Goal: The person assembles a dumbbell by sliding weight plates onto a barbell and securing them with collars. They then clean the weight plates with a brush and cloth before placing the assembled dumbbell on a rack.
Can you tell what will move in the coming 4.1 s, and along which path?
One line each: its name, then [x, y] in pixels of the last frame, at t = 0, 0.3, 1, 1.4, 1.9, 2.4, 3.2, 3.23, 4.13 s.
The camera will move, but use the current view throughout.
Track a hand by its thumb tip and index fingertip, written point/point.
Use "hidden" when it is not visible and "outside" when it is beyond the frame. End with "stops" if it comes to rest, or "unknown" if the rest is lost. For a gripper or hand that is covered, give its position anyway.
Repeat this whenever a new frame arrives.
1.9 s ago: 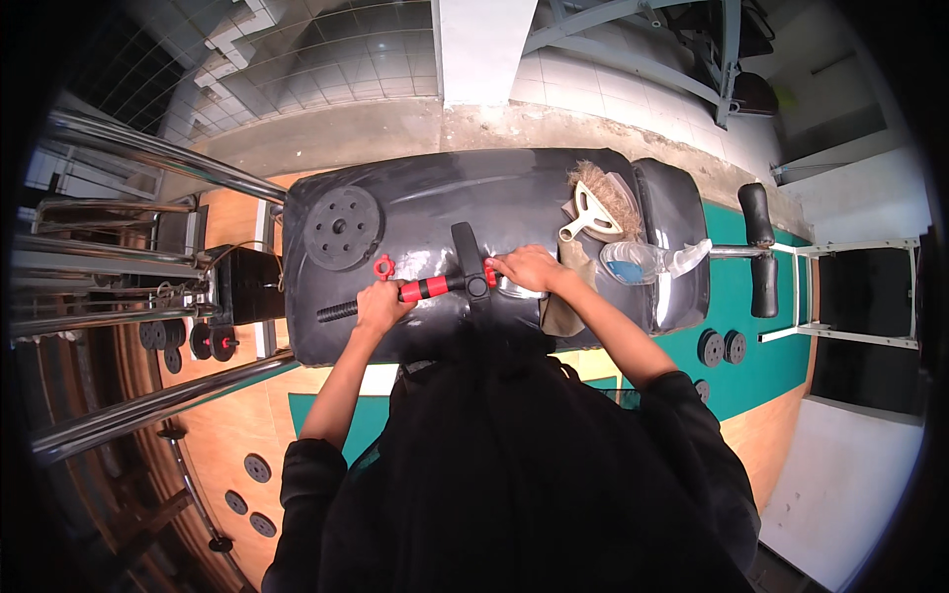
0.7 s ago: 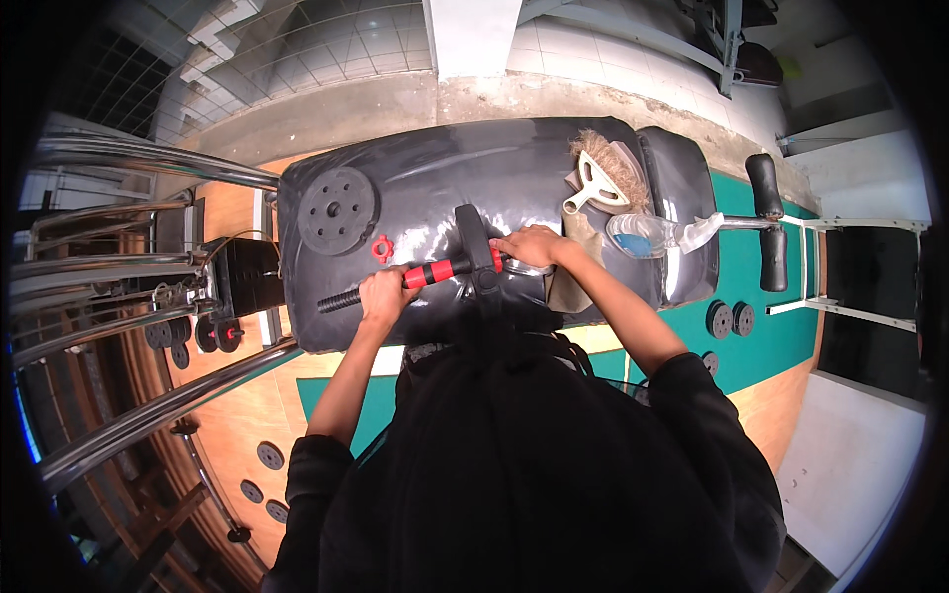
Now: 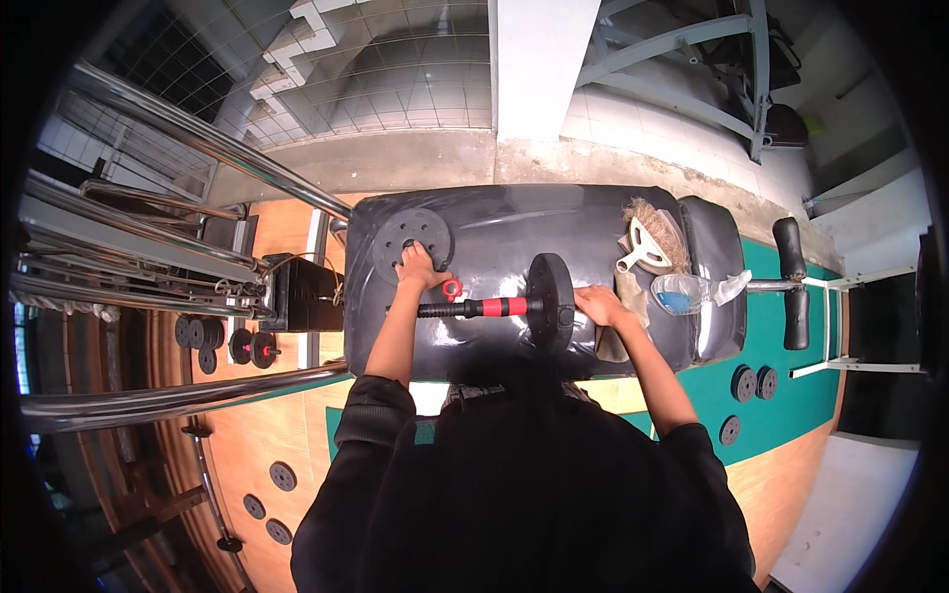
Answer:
black weight plate: [411, 246] [411, 241] [391, 317] [395, 317] [385, 314] [401, 309] [458, 324] [457, 324] [460, 307]
red screw collar: [452, 288] [452, 288] [452, 288] [452, 288] [452, 288] [452, 288] [452, 288] [452, 288] [385, 254]
left hand: [448, 275]/[414, 236] [441, 275]/[419, 225] [377, 336]/[373, 334] [388, 345]/[381, 336] [391, 347]/[372, 323] [412, 336]/[391, 304] [444, 339]/[434, 308] [430, 324]/[422, 300] [391, 259]/[387, 244]
right hand: [569, 296]/[565, 296] [568, 299]/[566, 303] [571, 298]/[574, 305] [576, 297]/[581, 308] [573, 295]/[582, 306] [564, 293]/[574, 304] [568, 290]/[584, 307] stops

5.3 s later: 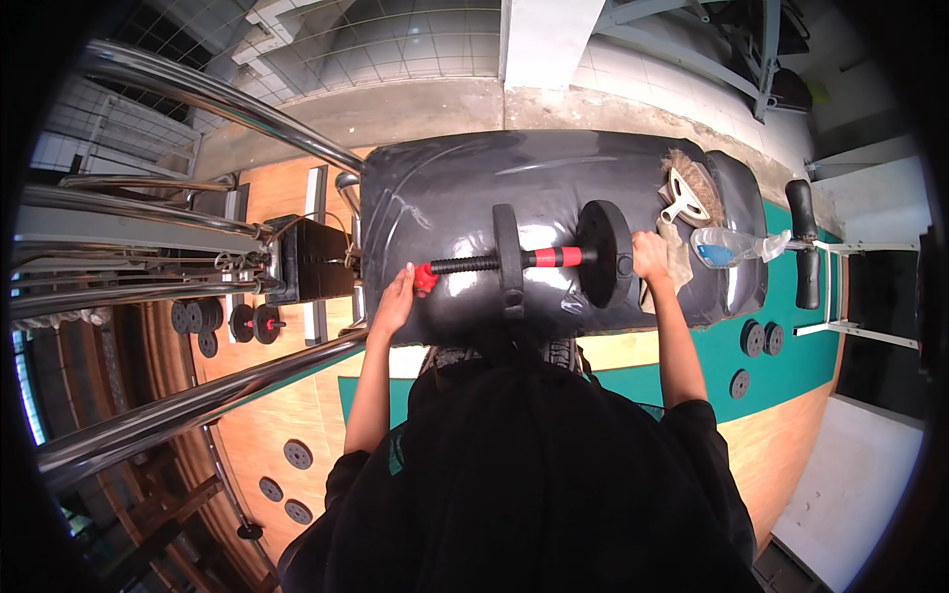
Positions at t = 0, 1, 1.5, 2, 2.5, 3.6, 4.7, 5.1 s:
red screw collar: [424, 279] [471, 268] [414, 278] [427, 283] [427, 274] [442, 276] [462, 262] [475, 262]
left hand: [406, 262]/[421, 263] [472, 277]/[485, 258] [409, 279]/[404, 260] [428, 287]/[425, 292] [433, 286]/[428, 259] [403, 274]/[424, 294] [450, 270]/[452, 277] [467, 274]/[462, 298]

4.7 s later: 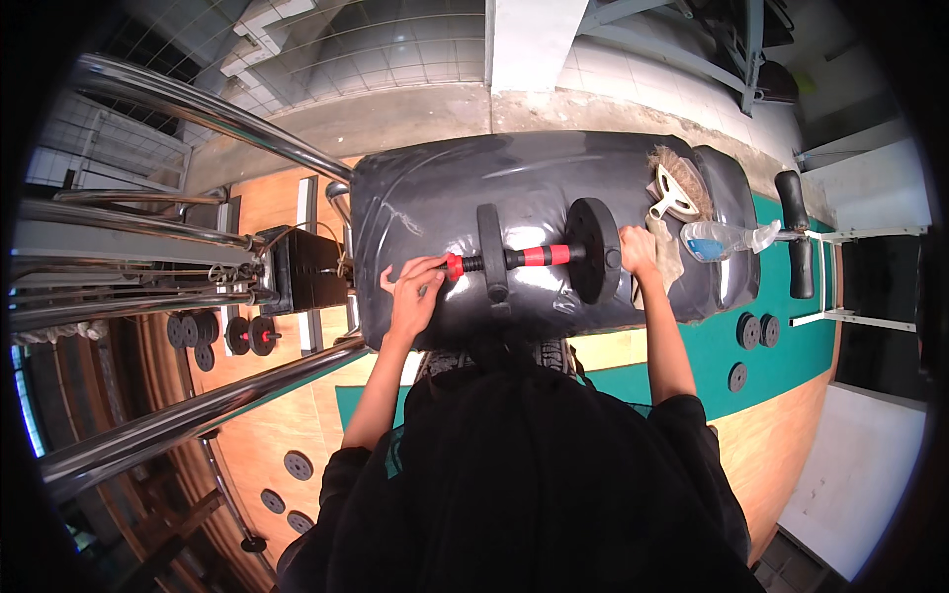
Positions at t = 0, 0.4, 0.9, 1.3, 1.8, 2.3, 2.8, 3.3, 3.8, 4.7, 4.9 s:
dumbbell with red and black handle: [546, 255] [545, 257] [544, 255] [544, 256] [541, 259] [541, 264] [540, 269] [537, 273] [538, 276] [485, 405] [443, 445]
black weight plate: [492, 261] [491, 261] [490, 261] [492, 262] [492, 266] [491, 271] [490, 276] [486, 280] [489, 284] [466, 444] [441, 479]
red screw collar: [452, 267] [466, 266] [474, 264] [476, 264] [473, 270] [474, 278] [473, 282] [467, 284] [472, 289] [470, 457] [445, 490]
left hand: [440, 275]/[443, 282] [458, 278]/[454, 303] [460, 256]/[466, 264] [469, 255]/[462, 241] [472, 284]/[469, 257] [477, 272]/[477, 284] [474, 286]/[477, 295] [468, 295]/[476, 292] [477, 297]/[466, 299] [472, 460]/[473, 477] [446, 493]/[453, 505]
right hand: [611, 226]/[622, 243] [611, 226]/[622, 243] [611, 224]/[621, 243] [610, 225]/[620, 244] [607, 226]/[617, 245] [607, 231]/[616, 250] [605, 236]/[614, 254] [602, 239]/[610, 259] [603, 239]/[611, 259] [482, 335]/[496, 318] [424, 387]/[438, 366]

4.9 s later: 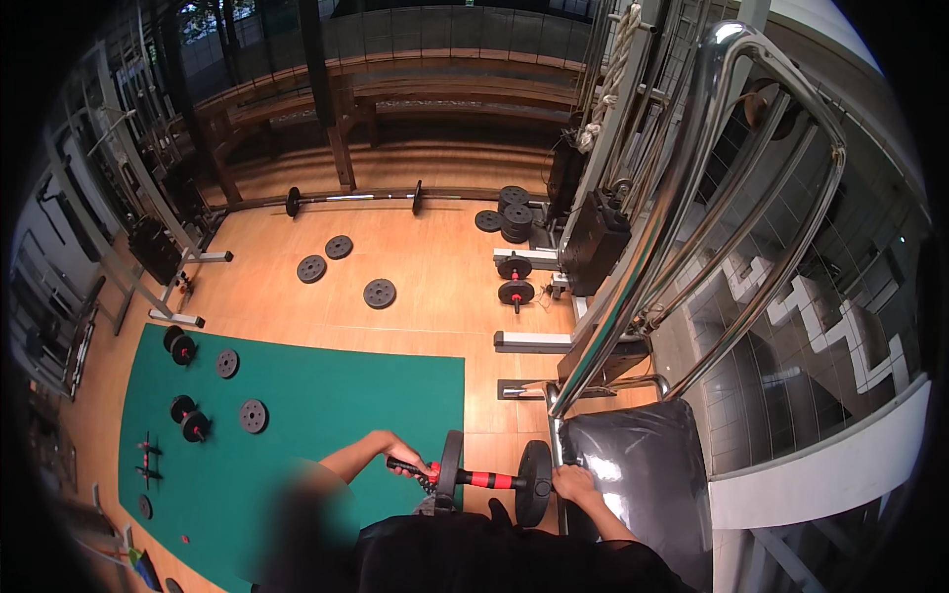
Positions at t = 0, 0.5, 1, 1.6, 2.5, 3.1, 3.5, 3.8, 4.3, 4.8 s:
dumbbell with red and black handle: [491, 479] [421, 349] [436, 214] [468, 196] [488, 260] [499, 257] [505, 250] [511, 252] [514, 258] [523, 258]
black weight plate: [448, 471] [383, 339] [411, 200] [461, 180] [488, 249] [501, 246] [506, 242] [513, 245] [518, 249] [525, 246]
red screw collar: [433, 473] [373, 354] [394, 222] [450, 192] [480, 254] [494, 249] hidden hidden hidden hidden
dumbbell with red and black handle: [515, 280] [515, 280] [515, 280] [515, 280] [515, 280] [515, 280] [523, 279] [532, 281] [537, 274] [537, 274]
left hand: [434, 475]/[414, 478] [373, 372]/[361, 377] [382, 254]/[383, 258] [433, 206]/[435, 210] [473, 260]/[473, 261] [479, 264]/[488, 259] [484, 265]/[491, 260] [492, 268]/[501, 265] [506, 271]/[508, 265] [513, 268]/[526, 263]
right hand: [553, 467]/[559, 476] [488, 369]/[498, 386] [483, 258]/[486, 273] [470, 254]/[480, 261] [473, 302]/[478, 303] [493, 300]/[498, 310] [520, 300]/[523, 312] [536, 298]/[538, 314] [494, 286]/[499, 301] [516, 288]/[519, 301]

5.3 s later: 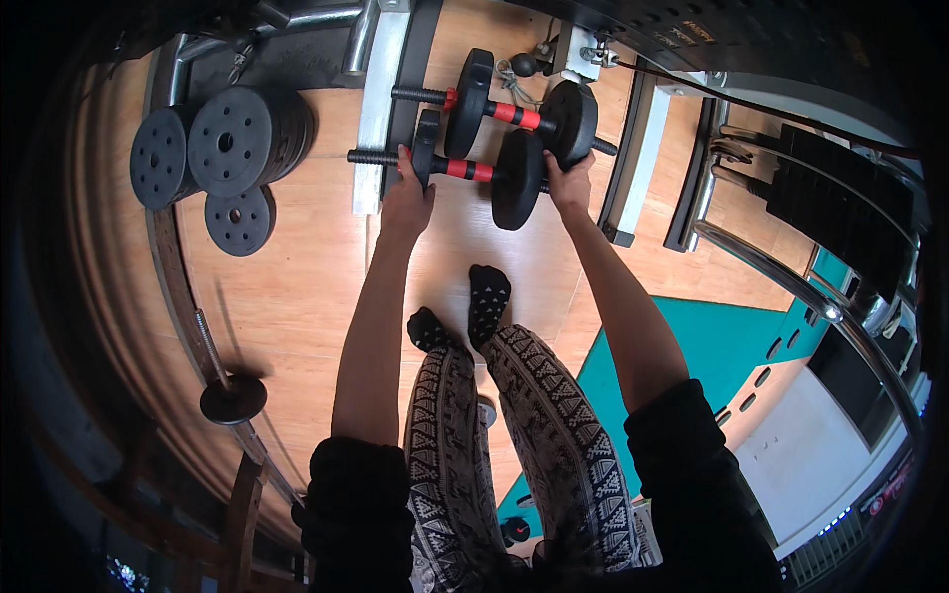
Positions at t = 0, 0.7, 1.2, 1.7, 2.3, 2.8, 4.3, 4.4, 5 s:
dumbbell with red and black handle: [469, 170] [478, 168] [473, 172] [493, 151] stops
black weight plate: [424, 150] [434, 152] [427, 165] [458, 167] [458, 167] [458, 167] hidden hidden hidden
dumbbell with red and black handle: [516, 114] [521, 110] [522, 136] stops
left hand: [431, 188]/[394, 146] [439, 179]/[407, 143] [441, 204]/[382, 157] [414, 440]/[381, 404] [351, 416]/[344, 390] [580, 323]/[584, 286] [787, 376]/[785, 363] [799, 372]/[797, 361] [787, 369]/[785, 361]
right hand: [552, 155]/[589, 157] [557, 149]/[595, 130] [552, 183]/[595, 186] [561, 402]/[588, 373] [587, 473]/[583, 463] [552, 499]/[545, 489] [714, 452]/[707, 448] [723, 446]/[716, 443] [780, 392]/[776, 391]

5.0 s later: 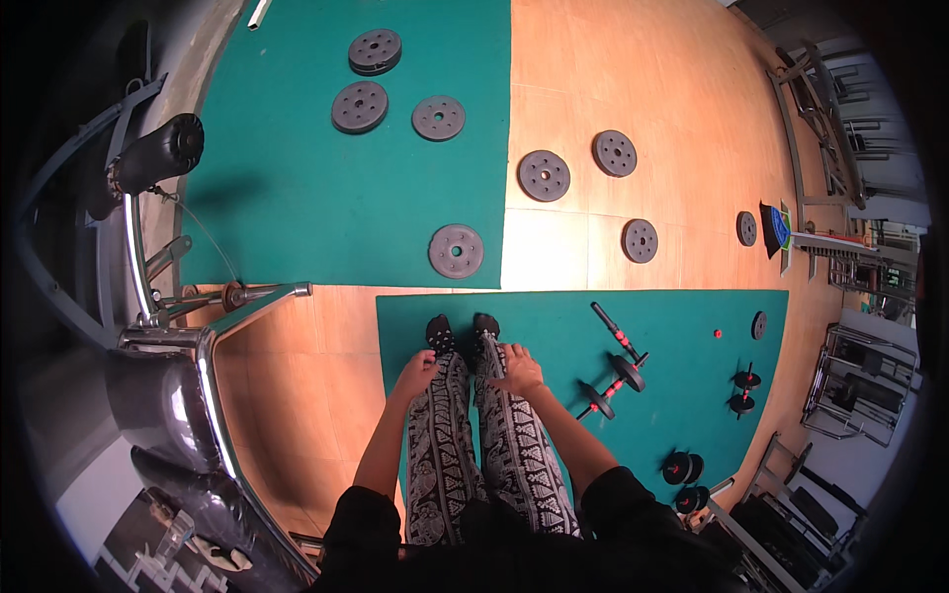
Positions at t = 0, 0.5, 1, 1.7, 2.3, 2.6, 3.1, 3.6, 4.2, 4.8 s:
black weight plate: [455, 251] [457, 250] [455, 274] [391, 449] [353, 567] [298, 569] [265, 545] [248, 549] stops
hand brush with cream handle: hidden hidden hidden [167, 519] [167, 519] [167, 519] [167, 519] [167, 519] [164, 494] [169, 553]
left hand: [440, 365]/[432, 352] [448, 286]/[433, 278] [462, 284]/[451, 291] [396, 511]/[367, 485] outside/[365, 584] outside/[314, 584] [279, 562]/[279, 558] [256, 567]/[258, 564] [264, 565]/[259, 556] [274, 559]/[261, 555]
right hand: [490, 379]/[503, 346] [462, 278]/[459, 260] [461, 302]/[467, 277] [406, 411]/[406, 396] [342, 570]/[340, 556] [287, 577]/[283, 559] [257, 559]/[236, 538] [225, 556]/[208, 548] [185, 500]/[180, 499] [185, 555]/[178, 557]

